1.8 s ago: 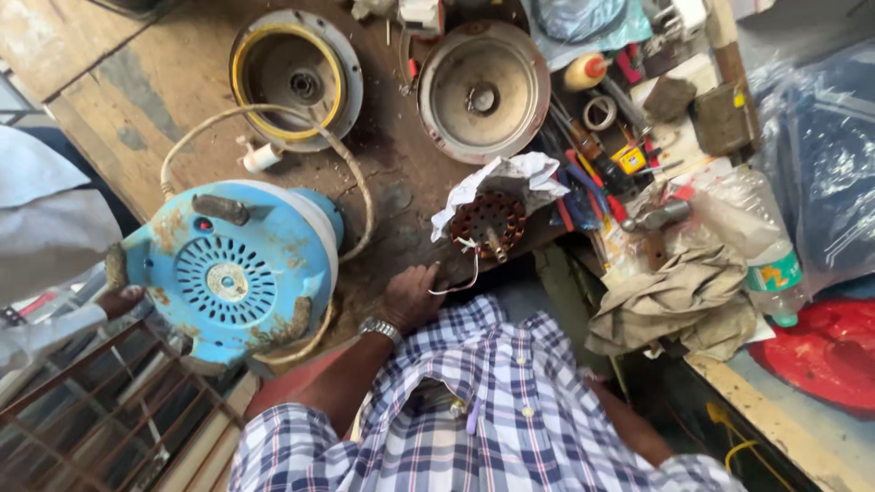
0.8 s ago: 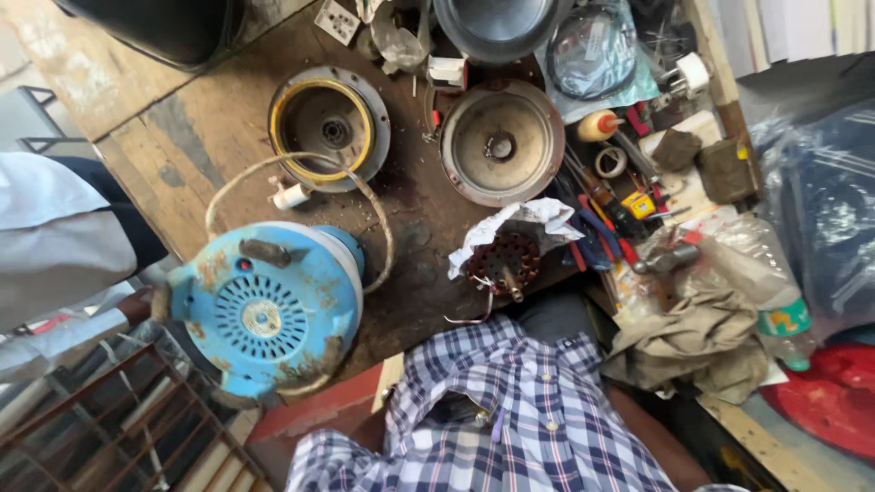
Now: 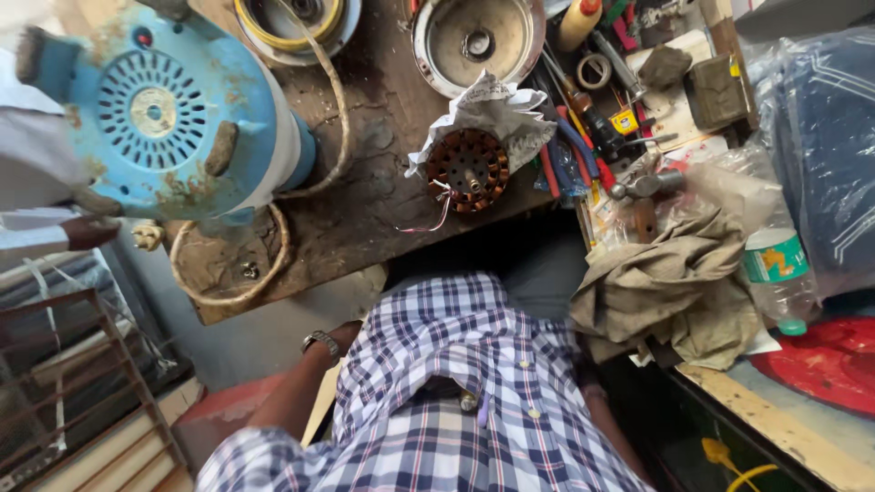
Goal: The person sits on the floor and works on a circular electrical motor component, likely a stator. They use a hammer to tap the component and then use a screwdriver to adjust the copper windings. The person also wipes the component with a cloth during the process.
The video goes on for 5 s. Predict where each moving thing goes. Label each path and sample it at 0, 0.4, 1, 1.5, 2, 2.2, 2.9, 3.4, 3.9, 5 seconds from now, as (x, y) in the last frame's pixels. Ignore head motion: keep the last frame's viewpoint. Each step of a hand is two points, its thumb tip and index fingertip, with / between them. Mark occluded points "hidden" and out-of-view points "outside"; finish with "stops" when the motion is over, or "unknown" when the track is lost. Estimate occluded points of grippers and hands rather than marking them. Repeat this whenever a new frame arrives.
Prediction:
round motor stator with copper windings: (468, 169) (468, 169) (489, 176) (493, 164) (478, 157) (478, 157) (474, 146) (500, 143) stops
crumpled stained white cloth: (487, 119) (487, 119) (514, 128) (448, 203) (453, 179) stops
left hand: (374, 341)/(374, 340) (407, 203)/(403, 194) (459, 147)/(457, 138) (420, 207)/(418, 193) (416, 196)/(429, 179) (450, 190)/(475, 168) (481, 132)/(477, 119) (506, 171)/(501, 135) (515, 169)/(516, 156) (528, 184)/(530, 180)
right hand: (556, 362)/(564, 359) (565, 380)/(575, 376) (485, 188)/(495, 169) (494, 164)/(505, 151) (529, 156)/(534, 134) (495, 211)/(490, 196) (521, 152)/(519, 148) (513, 151)/(510, 144) (527, 151)/(539, 141) (551, 189)/(544, 174)

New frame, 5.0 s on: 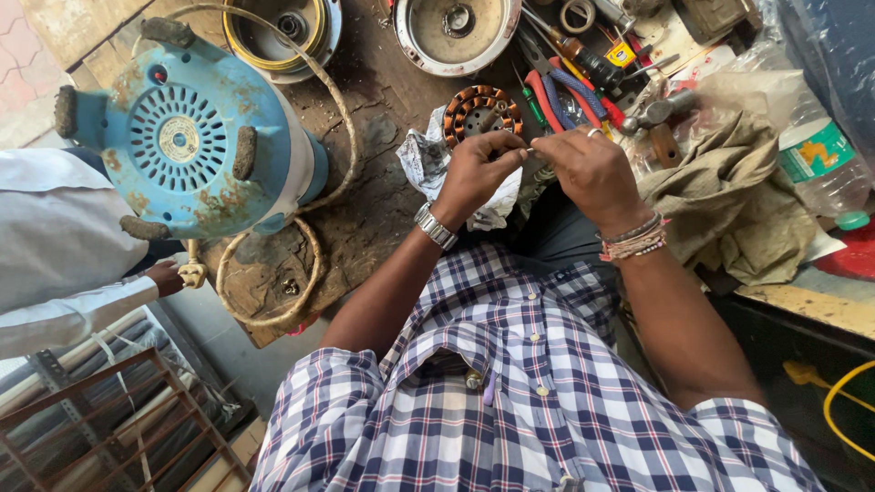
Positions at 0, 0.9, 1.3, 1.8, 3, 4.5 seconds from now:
round motor stator with copper windings: (483, 122) (483, 122) (483, 122) (483, 122) (485, 114) (459, 104)
left hand: (523, 155)/(524, 151) (524, 175)/(528, 161) (518, 174)/(522, 162) (514, 172)/(517, 160) (479, 78)/(480, 63) (482, 141)/(480, 131)
right hand: (547, 154)/(537, 140) (539, 173)/(547, 171) (535, 175)/(542, 164) (528, 177)/(532, 168) (540, 177)/(540, 150) (485, 150)/(489, 143)

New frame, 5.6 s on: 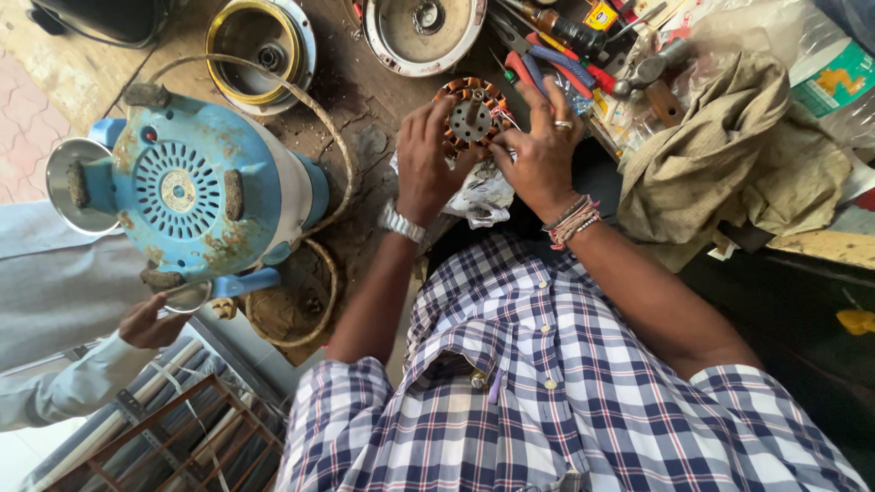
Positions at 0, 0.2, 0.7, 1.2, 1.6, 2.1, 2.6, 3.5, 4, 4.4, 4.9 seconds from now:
round motor stator with copper windings: (469, 116) (475, 121) (471, 127) (475, 121) (479, 122) (483, 120) (487, 121) (484, 116) (483, 110) (479, 115) (479, 116)
left hand: (478, 148)/(448, 95) (487, 172)/(432, 104) (482, 174)/(434, 119) (484, 170)/(440, 114) (486, 167)/(444, 112) (488, 171)/(438, 101) (488, 170)/(444, 100) (490, 163)/(440, 98) (486, 162)/(439, 93) (485, 164)/(435, 100) (485, 167)/(435, 101)
right hand: (494, 152)/(502, 148) (494, 141)/(505, 137) (497, 130)/(503, 131) (485, 124)/(491, 127) (487, 126)/(495, 125) (495, 133)/(505, 128) (498, 138)/(513, 129) (492, 129)/(502, 125) stops

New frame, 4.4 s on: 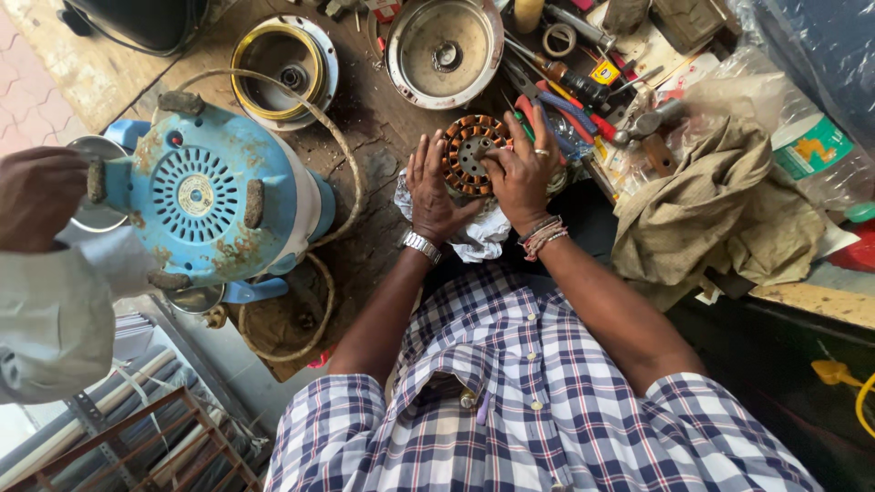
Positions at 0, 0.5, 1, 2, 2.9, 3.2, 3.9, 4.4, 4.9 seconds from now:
left hand: (481, 199)/(440, 138) (480, 202)/(439, 139) (484, 200)/(445, 135) (487, 198)/(445, 130) (491, 198)/(448, 130) (488, 195)/(440, 130) (490, 198)/(450, 126) (491, 198)/(450, 127) (503, 203)/(453, 131)
right hand: (480, 161)/(491, 159) (485, 166)/(493, 163) (493, 164)/(501, 161) (492, 154)/(498, 143) (493, 152)/(495, 141) (478, 145)/(488, 142) (494, 145)/(486, 127) (494, 148)/(486, 129) (485, 157)/(479, 139)

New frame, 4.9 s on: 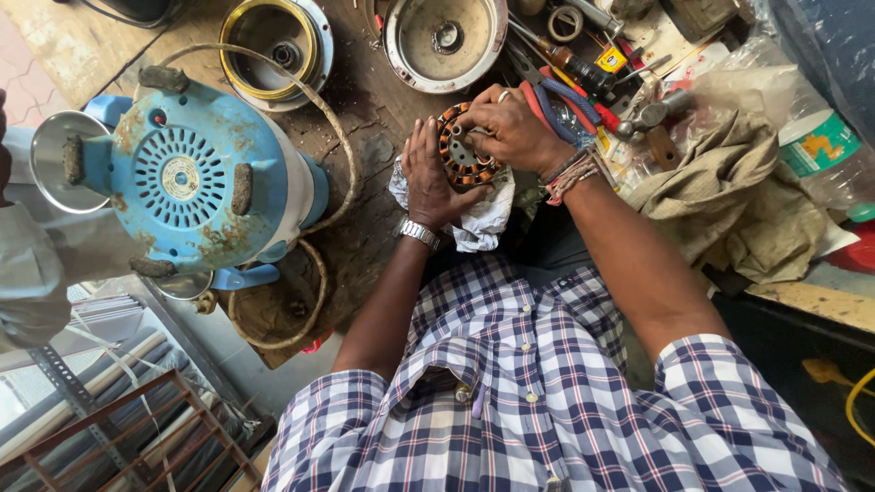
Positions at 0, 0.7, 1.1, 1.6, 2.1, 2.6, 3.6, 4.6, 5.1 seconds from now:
small green-handled screwdriver: (523, 109) (523, 109) (523, 109) (519, 124) (509, 168) (497, 158) (528, 129) (486, 155) (493, 142)
right hand: (467, 142)/(459, 125) (549, 115)/(556, 114) (542, 121)/(546, 106) (531, 124)/(532, 118) (502, 182)/(503, 158) (497, 173)/(496, 148) (528, 146)/(535, 129) (484, 169)/(492, 152) (502, 153)/(500, 136)

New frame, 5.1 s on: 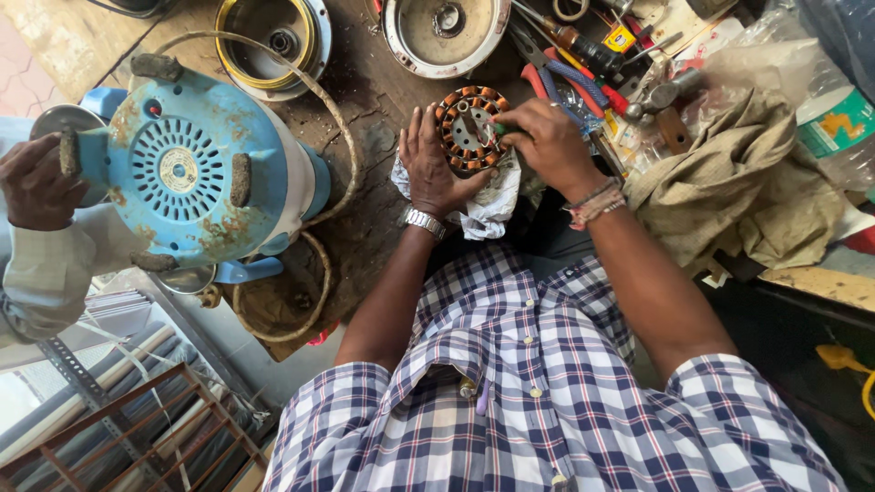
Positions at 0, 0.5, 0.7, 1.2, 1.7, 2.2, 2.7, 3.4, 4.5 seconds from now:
small green-handled screwdriver: (498, 128) (526, 108) hidden hidden hidden hidden hidden hidden hidden
right hand: (507, 140)/(506, 122) (509, 132)/(512, 124) (486, 151)/(491, 142) (485, 140)/(487, 134) (489, 135)/(497, 132) (486, 143)/(496, 136) (483, 136)/(493, 139) (483, 141)/(494, 137) (484, 132)/(494, 134)

